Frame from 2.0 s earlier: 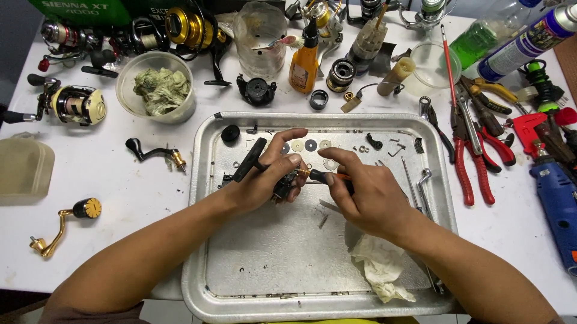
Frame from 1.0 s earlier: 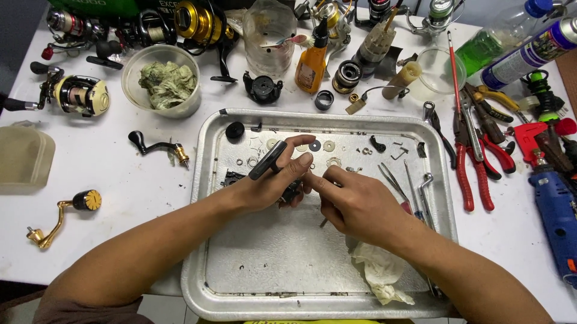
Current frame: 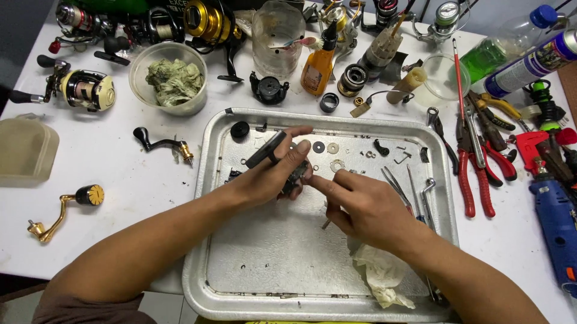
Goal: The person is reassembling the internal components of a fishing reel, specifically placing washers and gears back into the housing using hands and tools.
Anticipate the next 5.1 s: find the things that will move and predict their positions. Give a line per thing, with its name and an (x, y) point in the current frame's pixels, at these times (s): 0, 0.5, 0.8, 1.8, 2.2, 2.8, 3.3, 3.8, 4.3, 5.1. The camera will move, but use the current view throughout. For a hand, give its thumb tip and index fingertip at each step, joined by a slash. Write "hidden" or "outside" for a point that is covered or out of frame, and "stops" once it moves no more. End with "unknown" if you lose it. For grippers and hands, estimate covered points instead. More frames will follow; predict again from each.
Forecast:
black fishing reel body: (292, 178) (209, 93) (195, 85) (208, 93) (209, 95) (212, 97) (210, 96) (208, 95) (208, 95) (305, 183)
black and orange screwdriver: hidden hidden hidden hidden hidden hidden (226, 169) hidden hidden (372, 183)
left hand: (306, 139)/(315, 134) (165, 44)/(215, 34) (141, 32)/(206, 22) (153, 37)/(225, 34) (154, 37)/(229, 35) (160, 39)/(233, 38) (156, 39)/(229, 39) (152, 36)/(228, 37) (154, 35)/(228, 38) (303, 129)/(338, 151)
right hand: (332, 200)/(310, 180) (275, 186)/(248, 172) (231, 185)/(213, 176) (228, 184)/(211, 180) (224, 183)/(212, 177) (230, 187)/(229, 185) (241, 177)/(230, 172) (216, 178)/(225, 177) (228, 168)/(222, 168) (353, 182)/(347, 168)

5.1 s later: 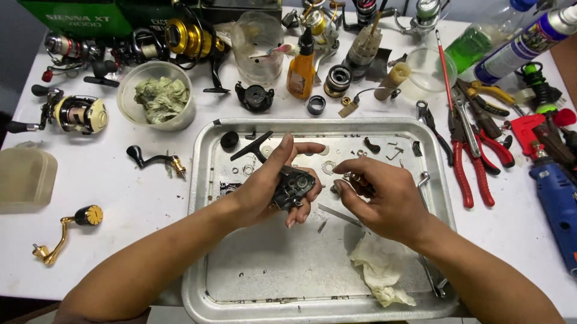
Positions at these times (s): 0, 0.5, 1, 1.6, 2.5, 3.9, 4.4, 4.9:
black fishing reel body: (292, 187) (286, 177) (282, 171) (287, 180) (288, 179) (302, 200) (303, 201) (299, 195)
black and orange screwdriver: (359, 183) (342, 218) (327, 248) (333, 246) stops
metal tweezers: (381, 171) (381, 171) (381, 171) (381, 171) (377, 159) (328, 191) (327, 193) (352, 182)
small steel ball bearing: hidden hidden hidden hidden (295, 175) (311, 194) (311, 194) (329, 182)
left hand: (284, 134)/(324, 152) (280, 131)/(307, 152) (289, 134)/(298, 161) (301, 150)/(303, 156) (288, 135)/(308, 161) (309, 155)/(327, 189) (312, 159)/(328, 191) (304, 151)/(320, 184)
right hand: (340, 182)/(334, 170) (344, 183)/(331, 171) (318, 258)/(315, 243) (354, 214)/(354, 197) (382, 157)/(369, 149) (335, 199)/(331, 193) (332, 200)/(327, 196) (353, 187)/(351, 177)

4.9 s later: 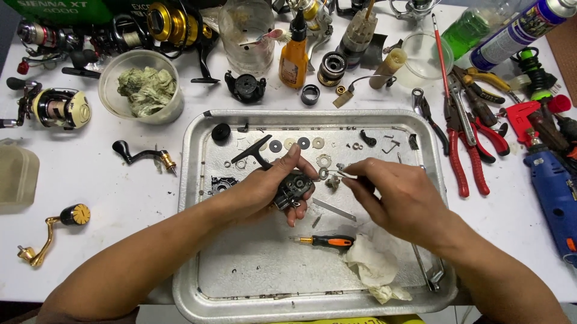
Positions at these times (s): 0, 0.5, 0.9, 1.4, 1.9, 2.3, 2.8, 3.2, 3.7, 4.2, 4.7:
black fishing reel body: (293, 190) (287, 182) (286, 182) (294, 193) (297, 197) (299, 201) (296, 192) (297, 193) (284, 175) (287, 182) (289, 187)
metal tweezers: (347, 176) (382, 166) (380, 162) (331, 188) (328, 190) (333, 190) (319, 185) (320, 188) (348, 198) (356, 203) (350, 196)
small steel ball bearing: (323, 176) (362, 169) stops
left hand: (296, 144)/(315, 177) (286, 135)/(309, 171) (284, 134)/(308, 170) (296, 146)/(319, 178) (301, 154)/(321, 185) (305, 159)/(317, 187) (293, 145)/(316, 172) (293, 147)/(316, 178) (278, 130)/(303, 156) (282, 134)/(311, 162) (288, 142)/(316, 167)
right hand: (348, 181)/(345, 171) (384, 172)/(385, 164) (381, 170)/(380, 163) (328, 195)/(325, 186) (324, 196)/(320, 186) (325, 198)/(323, 190) (322, 193)/(322, 192) (322, 195)/(326, 194) (354, 201)/(358, 198) (364, 208)/(362, 202) (351, 205)/(354, 200)

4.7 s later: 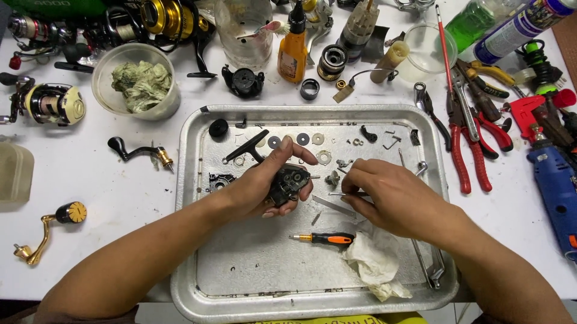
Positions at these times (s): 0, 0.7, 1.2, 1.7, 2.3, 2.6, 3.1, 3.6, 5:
black fishing reel body: (288, 184) (302, 199) (299, 202) (297, 203) (301, 204) (301, 204) (300, 201) (301, 201) (300, 193)
metal tweezers: (350, 193) (341, 202) (343, 221) (347, 219) (345, 209) (331, 197) (325, 191) (323, 196) (331, 195)
left hand: (286, 137)/(315, 163) (309, 170)/(320, 173) (323, 190)/(320, 154) (317, 188)/(316, 153) (309, 176)/(314, 155) (310, 172)/(314, 156) (306, 164)/(314, 159) (312, 165)/(316, 191) (304, 155)/(320, 176)
right hand: (351, 201)/(354, 197) (326, 206)/(326, 203) (323, 213)/(326, 209) (318, 207)/(323, 202) (321, 199)/(328, 187) (319, 207)/(324, 188) (319, 194)/(321, 187) (317, 198)/(326, 198) (319, 198)/(321, 188)

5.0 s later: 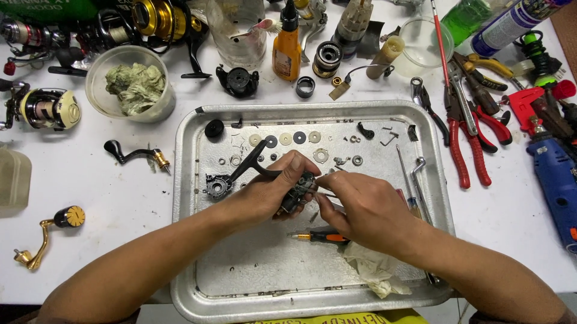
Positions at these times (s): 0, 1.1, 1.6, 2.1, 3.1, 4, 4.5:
black fishing reel body: (297, 193) (267, 156) (286, 172) (291, 169) (286, 177) (293, 180) (295, 183)
black and orange screwdriver: (325, 237) (322, 238) (332, 194) (337, 190) (325, 224) (333, 191) (332, 196)
metal tweezers: (327, 194) (381, 197) (381, 197) (381, 197) (381, 197) hidden hidden
left hand: (300, 154)/(317, 175) (269, 132)/(285, 126) (294, 189)/(297, 140) (309, 185)/(300, 149) (283, 144)/(325, 141) (291, 151)/(311, 160) (291, 156)/(314, 162)
right hand: (316, 197)/(318, 187) (327, 250)/(328, 232) (326, 201)/(327, 187) (331, 202)/(328, 188) (320, 235)/(319, 222) (334, 204)/(329, 184) (332, 208)/(324, 187)

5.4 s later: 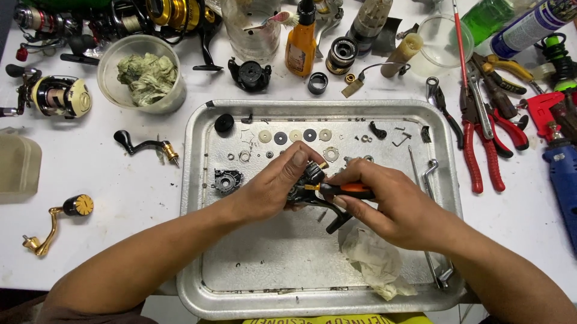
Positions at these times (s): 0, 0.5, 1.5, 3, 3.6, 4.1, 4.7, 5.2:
black fishing reel body: (305, 184) (305, 184) (307, 188) (298, 174) (297, 174) (297, 172) (297, 175) (286, 159)
black and orange screwdriver: (343, 190) (342, 196) (340, 196) (323, 193) (326, 192) (326, 190) (322, 192) (397, 149)
left hand: (302, 155)/(323, 169) (303, 153)/(324, 168) (305, 160)/(324, 174) (297, 143)/(317, 158) (296, 143)/(317, 155) (294, 141)/(317, 155) (296, 143)/(316, 158) (280, 129)/(297, 135)
right hand: (342, 202)/(331, 185) (336, 206)/(333, 189) (333, 208)/(328, 192) (325, 203)/(319, 186) (329, 202)/(326, 192) (329, 201)/(325, 189) (323, 200)/(323, 193) (391, 160)/(389, 129)

